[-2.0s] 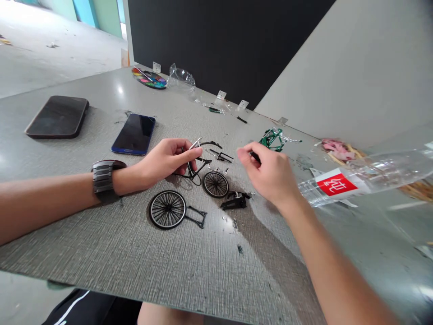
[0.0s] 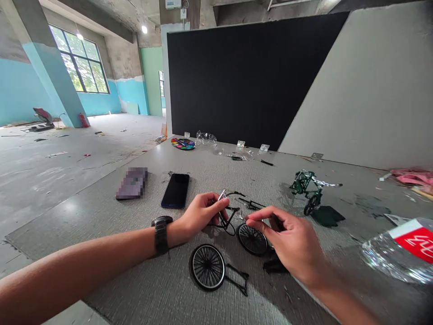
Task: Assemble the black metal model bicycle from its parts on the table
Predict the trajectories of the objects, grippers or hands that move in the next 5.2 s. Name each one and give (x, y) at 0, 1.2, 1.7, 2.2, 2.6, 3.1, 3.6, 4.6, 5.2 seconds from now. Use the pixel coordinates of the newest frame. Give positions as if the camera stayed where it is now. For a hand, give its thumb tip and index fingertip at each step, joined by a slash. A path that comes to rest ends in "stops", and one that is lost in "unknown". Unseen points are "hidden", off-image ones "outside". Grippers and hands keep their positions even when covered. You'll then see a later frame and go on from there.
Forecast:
black model bicycle frame: (224, 217) (222, 217) (224, 220) (225, 224) (225, 223) (225, 223) (226, 224) (229, 231) (230, 231)
small black screwdriver: (276, 222) (278, 236) (262, 217) (259, 219) (272, 216) (266, 220) (256, 223) (274, 221) (266, 226)
black spoked model wheel: (252, 238) (252, 238) (252, 238) (252, 238) (252, 238) (252, 238) (247, 248) stops
left hand: (229, 197)/(223, 208) (230, 203)/(223, 214) (230, 204)/(223, 213) (234, 207)/(226, 210) (232, 208)/(225, 210) (233, 207)/(225, 210) (233, 207)/(225, 210) (238, 220)/(229, 219) (239, 223)/(230, 221)
right hand: (247, 216)/(250, 219) (269, 252)/(274, 253) (254, 216)/(245, 212) (251, 218)/(243, 216) (265, 216)/(255, 214) (258, 221)/(251, 218) (248, 225)/(248, 229) (251, 213)/(244, 210) (249, 221)/(240, 220)

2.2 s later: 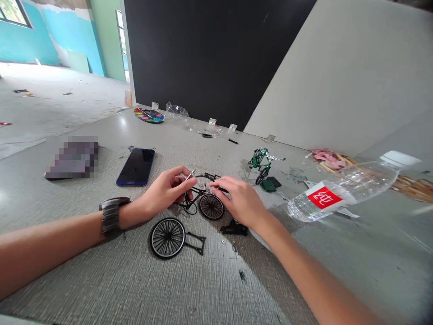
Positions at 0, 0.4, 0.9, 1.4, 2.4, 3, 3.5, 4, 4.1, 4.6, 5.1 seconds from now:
small black screwdriver: (222, 190) (233, 186) (228, 190) (219, 193) (234, 189) (227, 194) (217, 194) (218, 190) (218, 190) (222, 192) (226, 189)
black spoked model wheel: (211, 206) (211, 206) (211, 206) (209, 215) stops
left hand: (199, 180)/(192, 183) (197, 180)/(191, 183) (198, 179)/(190, 183) (199, 179)/(191, 183) (202, 191)/(194, 191) stops
right hand: (215, 189)/(208, 188) (227, 186)/(219, 185) (221, 191)/(215, 189) (212, 195)/(212, 199) (214, 184)/(209, 182) (212, 191)/(204, 191) (214, 192)/(206, 189) (224, 190)/(210, 187) (224, 191)/(211, 187) (220, 192)/(208, 188) (236, 192)/(225, 188)

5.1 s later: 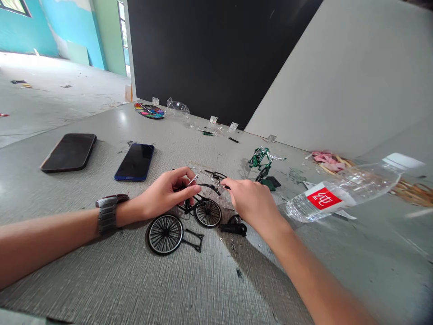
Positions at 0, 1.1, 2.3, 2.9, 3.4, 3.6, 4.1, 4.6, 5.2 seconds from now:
black model bicycle frame: (191, 200) (190, 204) (190, 205) (189, 206) (190, 206) (190, 206) (189, 207) (189, 212) (189, 207)
small black screwdriver: (226, 187) (231, 194) (232, 195) (235, 197) (233, 200) (234, 201) (232, 200) (228, 207) (235, 194)
left hand: (201, 189)/(194, 190) (191, 203)/(195, 207) (190, 204)/(192, 209) (189, 205)/(188, 210) (190, 205)/(193, 209) (190, 206)/(191, 210) (190, 207)/(191, 211) (190, 216)/(188, 218) (193, 212)/(190, 211)
right hand: (236, 190)/(225, 187) (205, 198)/(203, 197) (205, 204)/(204, 199) (207, 206)/(206, 205) (205, 208)/(205, 209) (205, 209)/(207, 213) (203, 211)/(207, 213) (203, 217)/(206, 224) (207, 200)/(208, 199)

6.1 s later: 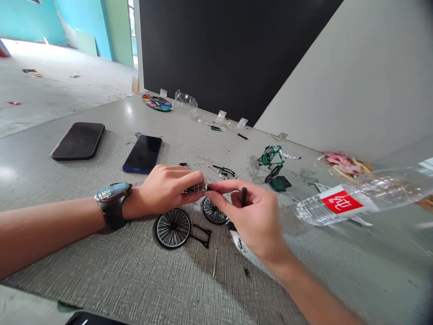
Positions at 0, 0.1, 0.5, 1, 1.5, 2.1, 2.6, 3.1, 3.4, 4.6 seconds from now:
small black screwdriver: (244, 196) (244, 195) (242, 197) (239, 200) (242, 198) (241, 197) (243, 198) (243, 197) (237, 201) (233, 204)
left hand: (206, 194)/(196, 188) (206, 193)/(195, 188) (206, 194)/(196, 187) (207, 197)/(197, 188) (207, 197)/(196, 189) (208, 204)/(197, 192) (205, 194)/(200, 188) (202, 181)/(194, 177) (203, 188)/(196, 183) (206, 189)/(196, 186)
right hand: (209, 192)/(210, 188) (210, 191)/(210, 187) (206, 194)/(209, 191) (206, 196)/(209, 195) (209, 193)/(212, 191) (211, 191)/(212, 191) (213, 190)/(213, 190) (213, 190)/(213, 191) (210, 192)/(210, 192) (206, 195)/(207, 196)

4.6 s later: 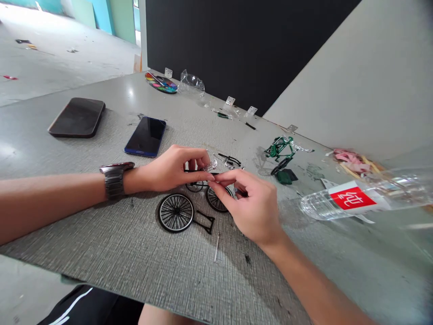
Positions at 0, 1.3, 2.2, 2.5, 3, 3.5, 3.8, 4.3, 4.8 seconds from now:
small black screwdriver: (242, 192) (248, 187) (249, 185) (250, 185) (245, 189) (252, 183) (242, 195) (248, 190) (244, 191)
left hand: (213, 176)/(202, 172) (210, 171)/(204, 170) (211, 172)/(207, 169) (213, 177)/(209, 172) (209, 168)/(203, 164) (211, 171)/(204, 166) (211, 173)/(206, 170) (212, 177)/(209, 171) (212, 178)/(206, 172)
right hand: (213, 182)/(215, 183) (216, 177)/(215, 176) (215, 176)/(216, 173) (215, 177)/(218, 173) (211, 180)/(213, 179) (224, 170)/(225, 170) (213, 183)/(212, 180) (221, 176)/(218, 166) (217, 178)/(216, 166)

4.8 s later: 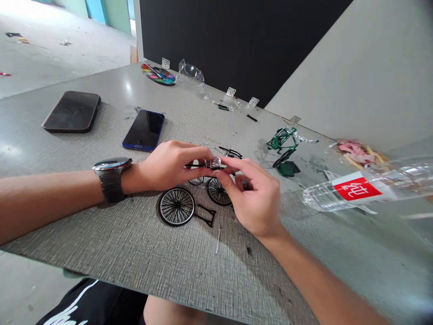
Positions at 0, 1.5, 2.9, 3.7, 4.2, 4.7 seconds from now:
black model bicycle frame: (204, 166) (198, 170) (208, 159) (210, 157) (208, 153) (208, 158)
small black screwdriver: (246, 184) (232, 185) (241, 182) (242, 179) (247, 178) (240, 180)
left hand: (213, 172)/(207, 166) (206, 174)/(204, 172) (210, 165)/(211, 161) (212, 167)/(208, 162) (209, 161)/(206, 156) (211, 167)/(209, 164)
right hand: (219, 171)/(217, 159) (214, 177)/(207, 169) (214, 173)/(213, 169) (217, 169)/(218, 170) (220, 168)/(218, 163) (217, 171)/(216, 167)

